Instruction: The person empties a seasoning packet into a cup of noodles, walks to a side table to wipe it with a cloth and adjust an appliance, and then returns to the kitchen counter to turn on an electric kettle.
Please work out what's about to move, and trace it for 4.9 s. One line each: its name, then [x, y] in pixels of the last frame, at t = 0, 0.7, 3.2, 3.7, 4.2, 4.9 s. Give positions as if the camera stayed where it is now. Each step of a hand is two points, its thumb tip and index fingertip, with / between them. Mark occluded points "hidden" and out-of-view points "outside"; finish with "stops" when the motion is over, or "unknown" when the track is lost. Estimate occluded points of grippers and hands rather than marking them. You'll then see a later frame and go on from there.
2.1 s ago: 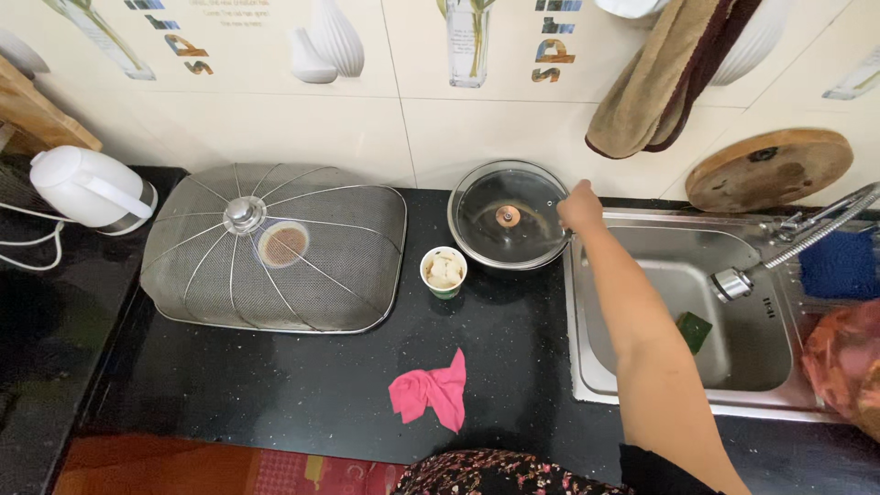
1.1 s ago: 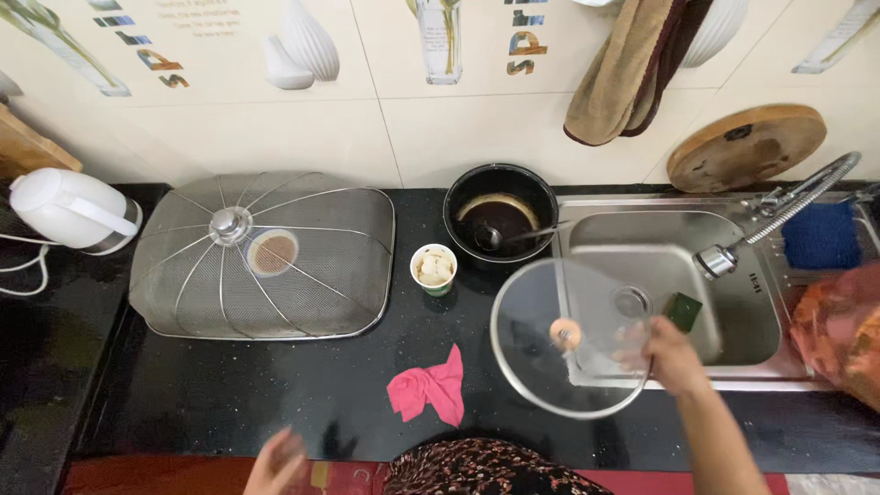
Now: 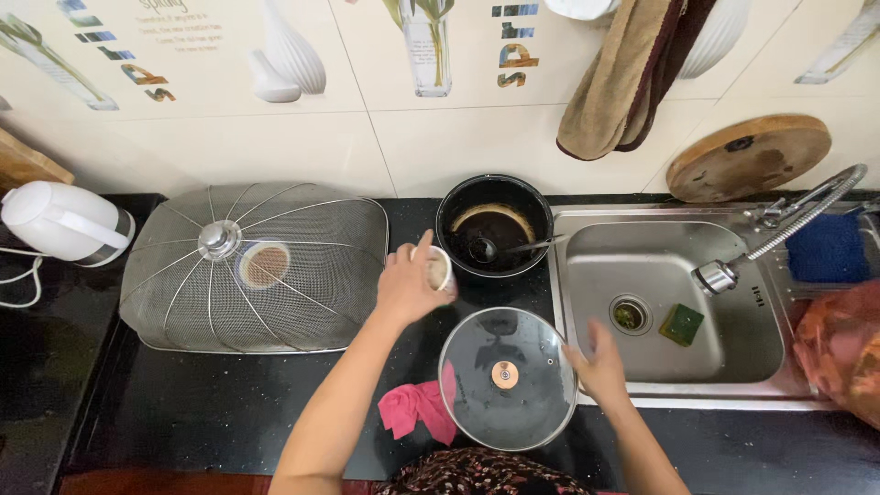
small green and white cup: [436, 269] [495, 216] outside hidden hidden hidden
pink instant noodle cup: hidden hidden hidden outside [389, 472] [474, 386]
pink and white peel-off lid: hidden hidden hidden outside [387, 471] [473, 382]
left hand: [451, 304]/[429, 238] [457, 332]/[436, 295] unknown
right hand: [565, 351]/[592, 328] [494, 239]/[488, 205] outside [769, 369]/[786, 352] [463, 457]/[447, 394] [466, 448]/[471, 364]

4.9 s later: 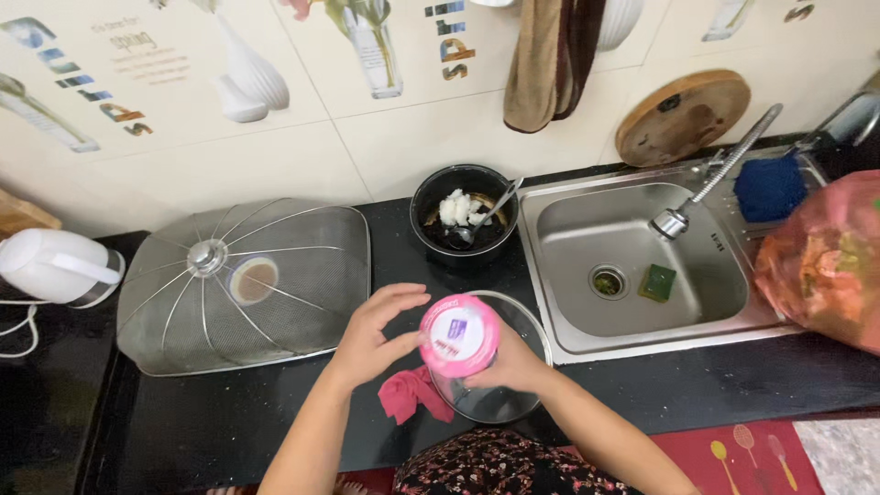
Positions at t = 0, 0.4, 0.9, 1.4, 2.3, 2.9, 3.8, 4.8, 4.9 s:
pink instant noodle cup: [459, 338] [486, 323] [480, 323] [468, 341] [443, 363] [391, 382] [385, 421] [306, 447] [299, 451]
pink and white peel-off lid: [458, 334] [485, 309] [478, 322] [463, 342] [438, 365] [378, 358] [374, 423] [298, 448] [290, 453]
left hand: [429, 343]/[432, 304] [455, 316]/[464, 298] [465, 344]/[459, 327] [464, 339]/[455, 309] [437, 359]/[433, 338] [376, 409]/[370, 382] [411, 449]/[383, 424] [334, 471]/[310, 473] [329, 474]/[301, 476]
right hand: [458, 391]/[456, 321] [482, 369]/[474, 309] [488, 368]/[470, 293] [475, 378]/[466, 314] [455, 390]/[443, 333] [400, 411]/[387, 361] [408, 466]/[382, 395] [325, 464]/[321, 414] [320, 466]/[314, 418]

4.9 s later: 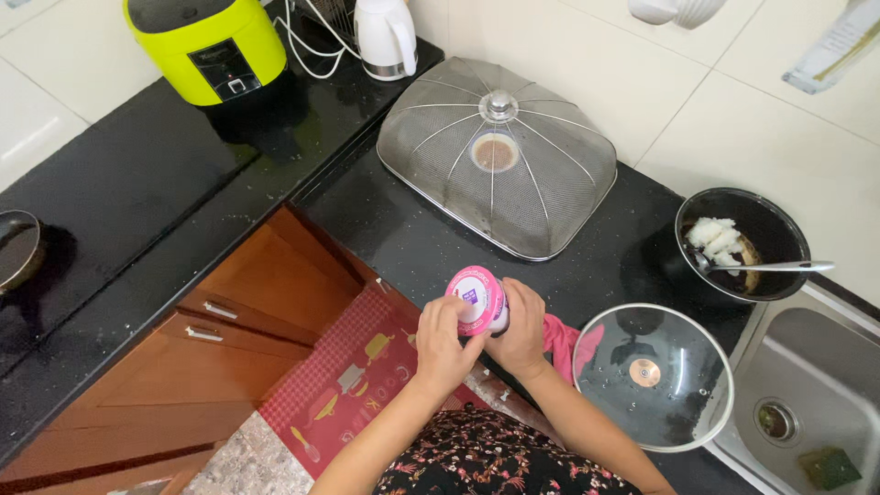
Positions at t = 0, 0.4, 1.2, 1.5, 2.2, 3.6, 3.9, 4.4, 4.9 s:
pink instant noodle cup: [478, 302] [469, 301] [469, 306] [470, 307] [457, 315] [456, 310] [460, 322] [465, 335] [461, 333]
pink and white peel-off lid: [472, 298] [462, 298] [462, 304] [462, 306] [447, 314] [451, 308] [454, 322] [458, 335] [455, 333]
left hand: [487, 337]/[474, 320] [478, 335]/[460, 315] [465, 321]/[463, 323] [463, 324]/[459, 328] [444, 333]/[443, 339] [460, 416]/[486, 393] [450, 326]/[456, 300] [453, 346]/[460, 311] [443, 335]/[457, 309]
right hand: [475, 325]/[507, 291] [466, 322]/[496, 290] [459, 331]/[494, 295] [459, 331]/[492, 296] [445, 339]/[475, 303] [453, 348]/[466, 294] [443, 358]/[463, 304] [451, 368]/[473, 312] [443, 359]/[469, 312]

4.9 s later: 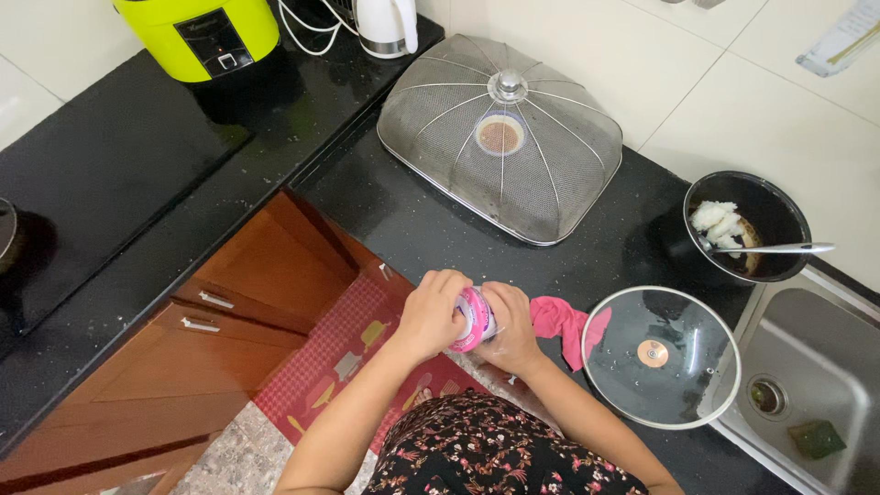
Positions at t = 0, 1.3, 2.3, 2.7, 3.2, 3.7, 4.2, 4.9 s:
pink instant noodle cup: [474, 318] [507, 271] [492, 293] [496, 269] [516, 275] [510, 275] [502, 275] [508, 285]
pink and white peel-off lid: [467, 318] [505, 261] [480, 281] [494, 262] [517, 273] [510, 272] [503, 273] [508, 283]
clear plastic wrap piece: hidden [485, 315] [471, 322] [492, 332] [451, 294] [466, 242] stops
left hand: [456, 320]/[469, 294] [470, 346]/[466, 348] [501, 303]/[486, 302] [501, 330]/[501, 333] [456, 293]/[452, 299] [497, 270]/[490, 249] [496, 271]/[495, 253] [495, 273]/[497, 261]
right hand: [455, 344]/[483, 296] [480, 301]/[532, 265] [493, 319]/[510, 269] [471, 282]/[508, 251] [504, 304]/[532, 260] [519, 271]/[527, 258] [516, 253]/[510, 246] [514, 273]/[506, 266]

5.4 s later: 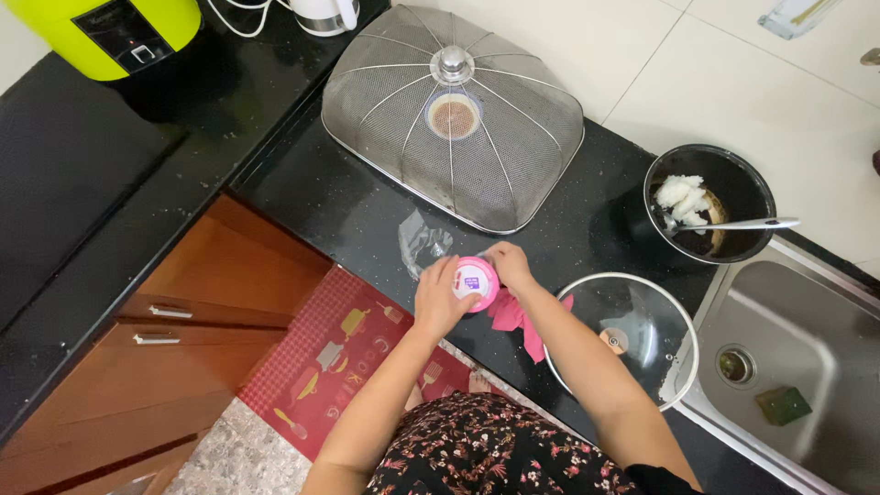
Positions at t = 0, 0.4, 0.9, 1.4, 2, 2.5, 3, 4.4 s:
pink instant noodle cup: [473, 283] [472, 277] [455, 280] [454, 271] [455, 277] [454, 289] [461, 288] [465, 289]
pink and white peel-off lid: [472, 282] [455, 272] [432, 271] [444, 258] [447, 258] [442, 274] [422, 271] [433, 288]
clear plastic wrap piece: [490, 258] [507, 262] [536, 255] stops
left hand: [488, 304]/[462, 258] [477, 302]/[456, 249] [453, 297]/[437, 250] [446, 276]/[449, 271] [438, 278]/[439, 279] [449, 284]/[452, 285] [398, 255]/[405, 259] [437, 275]/[434, 275]
right hand: [484, 250]/[477, 254] [517, 241]/[512, 236] [476, 291]/[503, 228] [443, 305]/[469, 253] [439, 311]/[467, 258] [459, 292]/[457, 259] [471, 299]/[464, 255] [468, 298]/[467, 294]

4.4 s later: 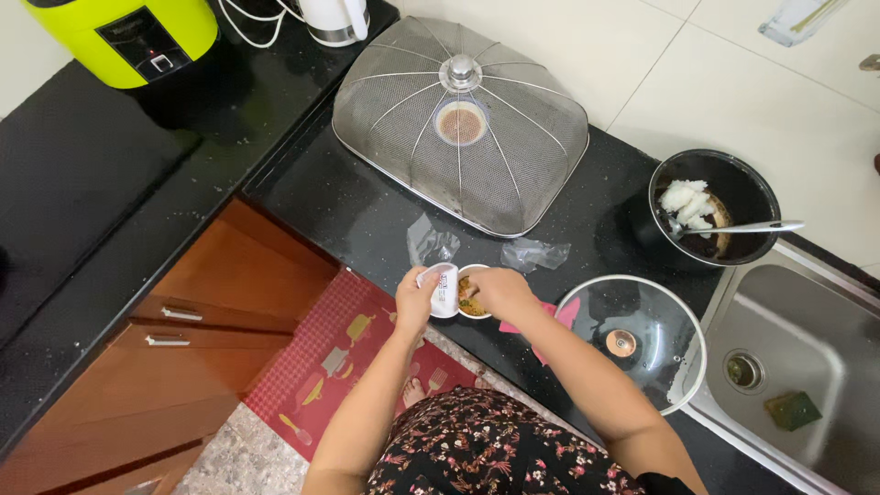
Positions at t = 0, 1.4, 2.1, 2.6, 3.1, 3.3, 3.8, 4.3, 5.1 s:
pink instant noodle cup: [473, 292] [477, 286] [481, 274] stops
pink and white peel-off lid: [441, 290] [450, 304] [423, 280] [415, 289] [407, 304] [407, 303] [400, 321] [432, 367] outside
clear plastic wrap piece: [432, 241] [432, 241] [436, 238] [410, 267] [405, 282] [403, 281] [386, 332] [424, 354] outside
clear plastic wrap piece: [535, 254] [535, 254] [535, 254] [535, 254] [535, 254] [535, 254] [526, 261] [513, 311] outside
seasoning packets: [470, 290] [559, 230] stops
small white plastic fork: [468, 288] [468, 288] [556, 241] [557, 239] [526, 247] [513, 250] [533, 251] stops
left hand: [446, 277]/[442, 277] [462, 281]/[450, 286] [443, 261]/[431, 226] [419, 263]/[413, 266] [412, 278]/[404, 286] [408, 281]/[401, 288] [399, 290]/[397, 290] [437, 337]/[443, 336] outside
right hand: [476, 299]/[475, 296] [486, 270]/[487, 275] [555, 234]/[552, 223] [552, 249]/[550, 251] [495, 277]/[486, 263] [504, 248]/[500, 246] [514, 287]/[529, 269] [507, 323]/[506, 321] outside

